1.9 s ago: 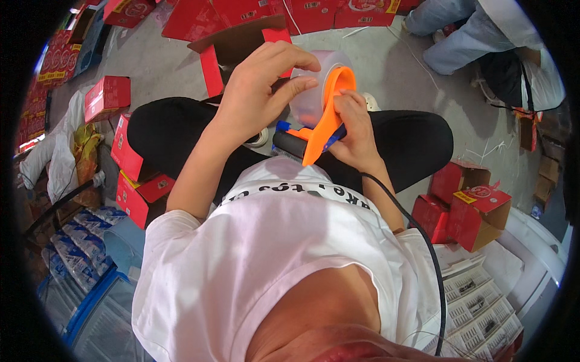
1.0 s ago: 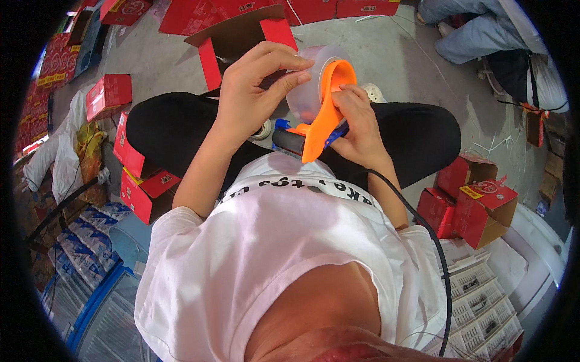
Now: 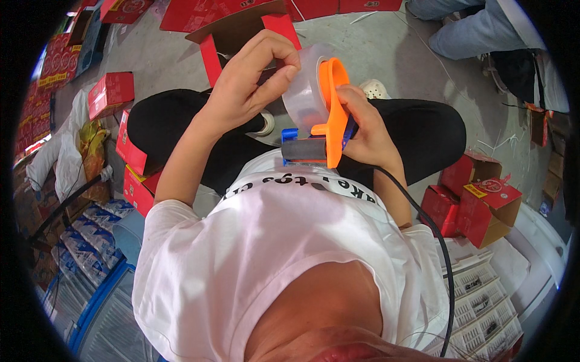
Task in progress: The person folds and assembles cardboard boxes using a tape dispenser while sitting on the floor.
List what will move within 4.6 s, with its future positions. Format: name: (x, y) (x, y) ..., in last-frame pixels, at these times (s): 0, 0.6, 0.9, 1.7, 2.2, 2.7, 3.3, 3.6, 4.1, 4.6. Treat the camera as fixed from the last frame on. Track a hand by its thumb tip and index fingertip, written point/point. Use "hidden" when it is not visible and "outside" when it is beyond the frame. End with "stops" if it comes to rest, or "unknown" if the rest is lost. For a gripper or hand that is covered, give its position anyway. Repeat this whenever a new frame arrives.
orange and blue tape dispenser: (317, 104) (326, 102) (335, 97) (396, 89) (469, 95) (473, 79) (493, 113) (496, 124) (493, 133) (498, 113)
strip of clear tape: hidden hidden (293, 103) (226, 166) (146, 169) (283, 98) (350, 78) (365, 74) (322, 77) hidden
left hand: (294, 77)/(292, 63) (293, 76)/(288, 69) (256, 77)/(250, 67) (172, 205)/(156, 192) (96, 218)/(93, 192) (245, 39)/(233, 7) (349, 45)/(346, 30) (350, 60)/(351, 61) (330, 85)/(324, 70) (330, 71)/(338, 65)
right hand: (319, 136)/(328, 101) (328, 141)/(333, 94) (340, 135)/(353, 93) (380, 109)/(412, 87) (430, 104)/(474, 104) (433, 94)/(477, 91) (466, 115)/(501, 117) (473, 135)/(500, 131) (482, 147)/(503, 144) (467, 122)/(496, 108)

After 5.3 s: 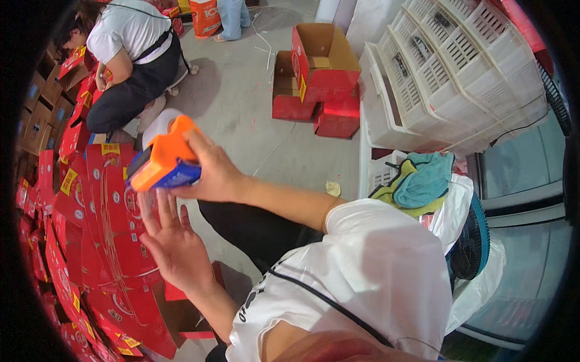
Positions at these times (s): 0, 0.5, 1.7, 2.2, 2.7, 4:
orange and blue tape dispenser: (166, 154) (214, 87) (174, 216) (179, 234) (180, 238) (182, 250)
left hand: (137, 238)/(144, 195) (151, 262)/(143, 261) (141, 234)/(143, 227) (138, 267)/(126, 224) (126, 248)/(152, 219) (170, 263)/(166, 262)
right hand: (172, 192)/(178, 139) (197, 117)/(216, 85) (196, 226)/(163, 211) (192, 244)/(166, 228) (212, 263)/(166, 239) (213, 259)/(178, 245)

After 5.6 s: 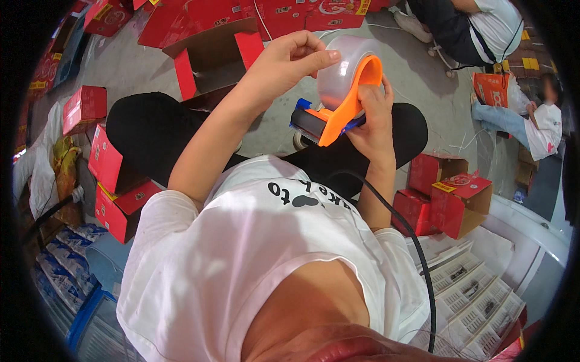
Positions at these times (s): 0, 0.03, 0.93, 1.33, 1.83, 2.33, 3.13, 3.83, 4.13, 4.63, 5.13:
left hand: (332, 57)/(329, 58) (333, 58)/(329, 58) (315, 64)/(319, 62) (318, 75)/(325, 57) (318, 69)/(321, 56) (325, 72)/(324, 58) (319, 65)/(322, 56) (313, 66)/(315, 47) (330, 68)/(336, 49) (328, 64)/(333, 52) (316, 66)/(326, 55)
right hand: (334, 114)/(348, 92) (333, 113)/(347, 92) (342, 114)/(340, 93) (342, 114)/(348, 89) (343, 114)/(350, 87) (338, 116)/(348, 89) (338, 114)/(351, 89) (344, 117)/(358, 84) (341, 117)/(354, 88) (342, 121)/(352, 89) (341, 123)/(349, 90)

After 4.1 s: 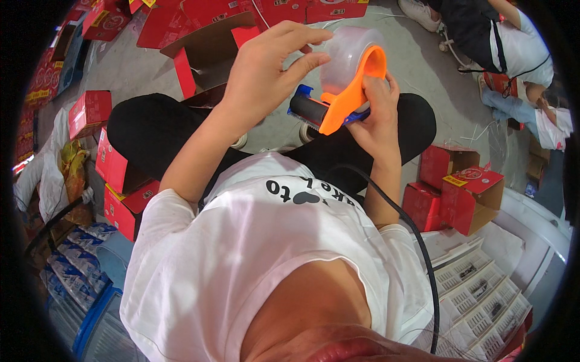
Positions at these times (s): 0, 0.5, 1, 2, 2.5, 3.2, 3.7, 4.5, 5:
orange and blue tape dispenser: (343, 80) (340, 82) (337, 84) (337, 87) (339, 84) (335, 92) (331, 95) (325, 100) (323, 101)
left hand: (323, 58)/(327, 38) (320, 54)/(324, 42) (308, 57)/(317, 45) (302, 70)/(301, 66) (309, 56)/(313, 53) (310, 70)/(304, 75) (313, 68)/(302, 76) (302, 74)/(293, 89) (300, 70)/(293, 89)
right hand: (341, 110)/(353, 78) (342, 114)/(350, 80) (341, 116)/(347, 81) (340, 120)/(347, 82) (341, 115)/(349, 82) (333, 115)/(339, 92) (328, 118)/(337, 93) (327, 123)/(331, 97) (330, 127)/(330, 100)

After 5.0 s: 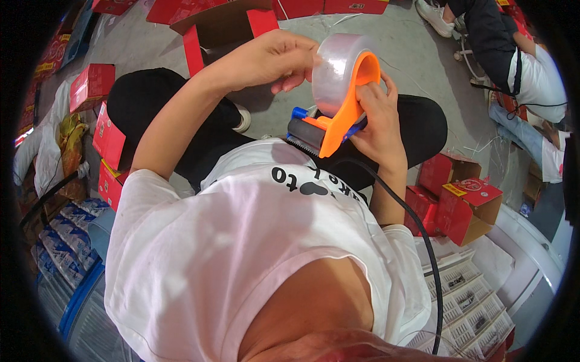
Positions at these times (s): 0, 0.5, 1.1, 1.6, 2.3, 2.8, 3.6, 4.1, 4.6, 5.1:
orange and blue tape dispenser: (337, 94) (340, 93) (343, 85) (342, 83) (338, 86) (340, 87) (354, 83) (349, 87) (346, 89) (341, 89)
left hand: (319, 59)/(309, 78) (319, 67)/(309, 80) (319, 62)/(316, 68) (310, 66)/(317, 52) (306, 70)/(303, 62) (306, 68)/(312, 58) (316, 52)/(320, 58) (327, 64)/(324, 64) (321, 65)/(320, 68) (319, 74)/(322, 68)
right hand: (340, 121)/(345, 93) (338, 116)/(347, 90) (344, 110)/(350, 86) (343, 114)/(353, 81) (341, 117)/(348, 84) (341, 118)/(351, 85) (348, 113)/(363, 81) (340, 115)/(356, 86) (335, 113)/(351, 88) (337, 117)/(349, 87)

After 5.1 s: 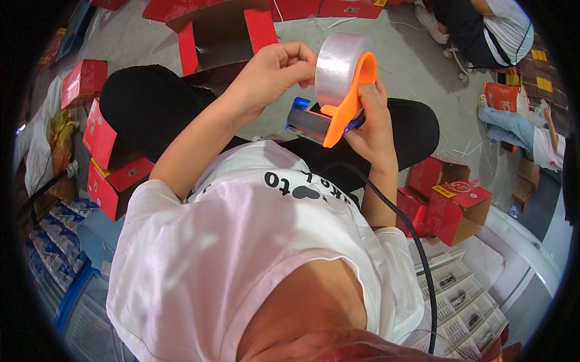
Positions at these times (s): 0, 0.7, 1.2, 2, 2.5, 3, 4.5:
orange and blue tape dispenser: (336, 91) (294, 101) (296, 95) (296, 101) (295, 100) (296, 102) (300, 111)
left hand: (316, 75)/(319, 69) (286, 60)/(287, 35) (281, 65)/(287, 43) (282, 68)/(287, 52) (277, 70)/(284, 48) (284, 65)/(285, 50) (290, 81)/(291, 64)
right hand: (332, 118)/(345, 88) (343, 117)/(329, 81) (310, 92)/(316, 80) (321, 100)/(316, 92) (312, 96)/(309, 84) (317, 93)/(310, 80) (319, 93)/(311, 87)

